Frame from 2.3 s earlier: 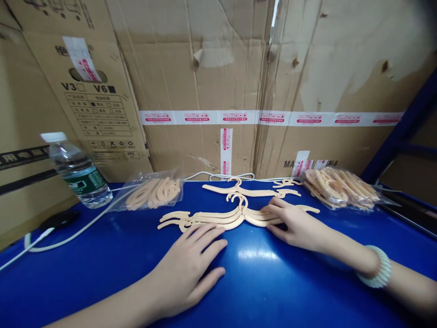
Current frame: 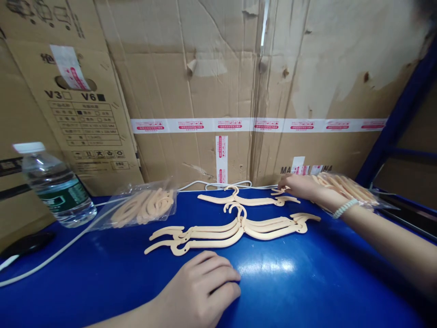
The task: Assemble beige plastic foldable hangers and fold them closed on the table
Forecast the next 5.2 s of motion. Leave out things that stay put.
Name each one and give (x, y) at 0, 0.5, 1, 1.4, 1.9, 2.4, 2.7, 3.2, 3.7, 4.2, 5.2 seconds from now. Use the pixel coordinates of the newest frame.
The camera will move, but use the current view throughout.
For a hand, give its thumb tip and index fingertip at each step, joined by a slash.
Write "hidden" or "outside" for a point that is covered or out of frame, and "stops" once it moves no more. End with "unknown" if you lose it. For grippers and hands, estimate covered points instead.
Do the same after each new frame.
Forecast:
beige foldable hanger: (236, 200) (236, 200) (236, 200) (236, 200) (236, 200) (236, 200) (237, 190) (262, 214) (265, 228) (254, 236) (251, 205)
beige hanger end piece: (279, 190) (278, 192) (278, 189) (263, 185) (233, 250) (217, 233) (194, 229) (176, 232) (180, 239) (169, 240) (169, 238)
left hand: (230, 286)/(244, 294) (234, 284)/(242, 293) (230, 289)/(244, 299) (226, 286)/(246, 283) (234, 265)/(229, 274) (226, 240)/(219, 254) (216, 236)/(205, 239) (194, 237)/(189, 240) (197, 253)/(190, 257) (192, 253)/(178, 252) (212, 318)/(223, 307)
right hand: (287, 187)/(279, 191) (282, 189)/(280, 195) (275, 184)/(276, 189) (261, 178)/(266, 185) (231, 236)/(237, 242) (256, 204)/(254, 206) (259, 197)/(262, 199) (278, 230)/(274, 230) (282, 236)/(276, 234) (278, 251)/(270, 248) (274, 239)/(271, 233)

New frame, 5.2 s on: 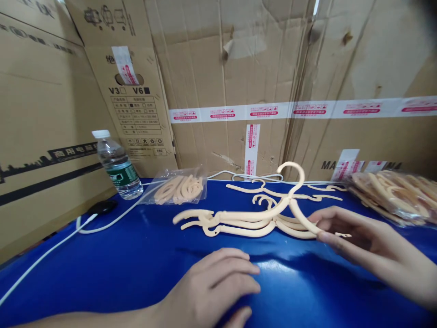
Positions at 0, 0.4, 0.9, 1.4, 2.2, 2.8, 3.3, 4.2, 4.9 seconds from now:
beige foldable hanger: (288, 198) (274, 223) (274, 230) (280, 227) (284, 224) stops
beige hanger end piece: (203, 218) (199, 236) (200, 229) (205, 231) (212, 223) stops
left hand: (248, 298)/(259, 291) outside/(257, 273) (252, 316)/(253, 265) (253, 311)/(259, 258) (250, 297)/(258, 251) (248, 296)/(258, 251) (240, 286)/(258, 258) (238, 284)/(257, 271) (239, 292)/(258, 272)
right hand: (318, 237)/(312, 230) (309, 244)/(308, 249) (305, 243)/(291, 219) (304, 246)/(289, 215) (304, 245)/(292, 212) (309, 233)/(293, 218) (310, 248)/(313, 261) (307, 273)/(310, 274) (308, 265)/(308, 272)

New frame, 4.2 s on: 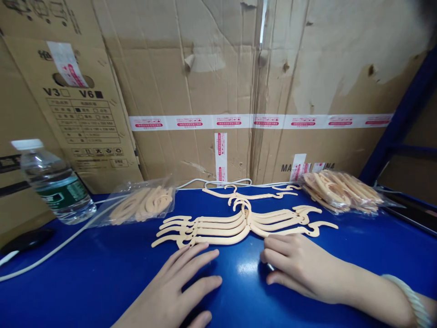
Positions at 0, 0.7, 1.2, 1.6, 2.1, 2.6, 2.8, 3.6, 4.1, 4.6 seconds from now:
beige foldable hanger: (235, 194) (235, 194) (235, 194) (235, 194) (235, 194) (235, 194) (235, 194) (236, 194) (240, 189) (265, 193)
beige hanger end piece: (288, 188) (288, 188) (288, 188) (283, 187) (278, 186) (279, 181) (278, 164) (200, 237) (184, 231) (168, 231)
left hand: (202, 303)/(221, 282) (202, 311)/(222, 284) (201, 313)/(225, 285) (203, 312)/(226, 289) (202, 311)/(225, 291) (201, 311)/(225, 291) (203, 303)/(224, 285) (208, 248)/(209, 258) (190, 235)/(191, 252) (190, 236)/(184, 240)
right hand: (264, 274)/(270, 273) (267, 265)/(268, 272) (266, 264)/(268, 272) (279, 195)/(280, 200) (276, 188)/(277, 183) (275, 179)/(277, 177) (273, 164)/(277, 170) (242, 192)/(240, 194) (259, 194)/(261, 196) (285, 222)/(277, 215)

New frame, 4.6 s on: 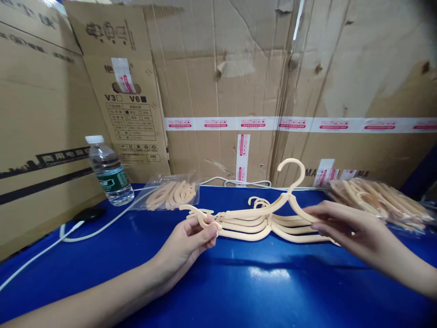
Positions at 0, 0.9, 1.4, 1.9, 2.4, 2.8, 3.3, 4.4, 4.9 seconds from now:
beige foldable hanger: (270, 229) (270, 229) (270, 229) (270, 229) (270, 229) (270, 229) (270, 229) (262, 204) (260, 203)
beige foldable hanger: (288, 195) (295, 236) (295, 237) (280, 247) (284, 205) (271, 226) (270, 236) (261, 209) (260, 208)
beige hanger end piece: (201, 218) (204, 223) (204, 223) (196, 224) (201, 219) (197, 251) (196, 242) (206, 209) (208, 209)
stack of beige hangers: (268, 220) (268, 220) (268, 220) (268, 220) (268, 220) (268, 220) (268, 220) (260, 199) (259, 198)
left hand: (220, 225)/(213, 228) (222, 229)/(216, 235) (223, 232)/(216, 237) (220, 233)/(202, 234) (231, 250)/(226, 249) outside/(257, 274) (241, 308)/(245, 246) (239, 254)/(237, 217) (237, 266)/(242, 232)
right hand: (311, 224)/(302, 216) (311, 241)/(306, 239) (313, 242)/(305, 239) (306, 262)/(296, 255) (309, 236)/(304, 230) (302, 242)/(303, 248) (297, 250)/(284, 222) (288, 221)/(275, 203) (302, 235)/(283, 229)

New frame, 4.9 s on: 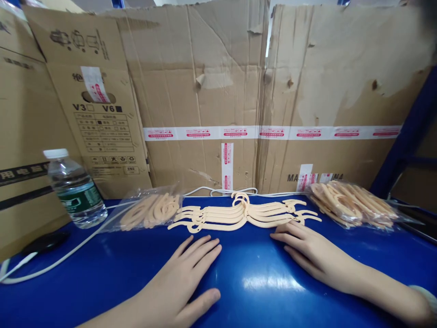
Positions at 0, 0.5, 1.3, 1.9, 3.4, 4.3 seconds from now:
left hand: (220, 290)/(226, 249) (207, 281)/(225, 266) (196, 266)/(208, 280) (204, 265)/(202, 275) (203, 263)/(198, 266) (201, 264)/(196, 267)
right hand: (287, 246)/(269, 240) (287, 246)/(269, 241) (287, 245)/(272, 242) (288, 245)/(270, 239) (287, 246)/(270, 238) (289, 234)/(277, 220)

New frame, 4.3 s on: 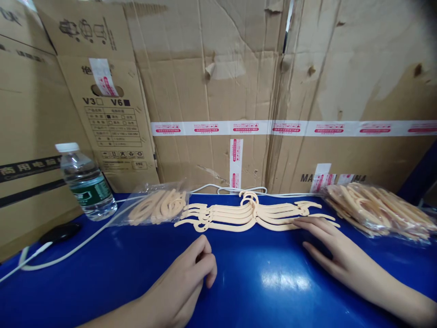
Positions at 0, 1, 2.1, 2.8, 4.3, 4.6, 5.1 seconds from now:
beige foldable hanger: (256, 220) (257, 221) (268, 204) (252, 228) (258, 286) (255, 277) (264, 277)
beige hanger end piece: (197, 224) (197, 224) (199, 216) (209, 245) (217, 244) (237, 242) (258, 244)
left hand: (208, 266)/(204, 270) (212, 267)/(217, 278) (210, 243)/(196, 212) (217, 245)/(223, 237) (221, 243)/(215, 222) (227, 257)/(220, 239) (238, 314)/(250, 261)
right hand: (304, 241)/(290, 224) (305, 235)/(294, 232) (315, 233)/(306, 227) (330, 247)/(305, 238) (299, 265)/(294, 260) (305, 311)/(277, 270) (313, 327)/(278, 268)

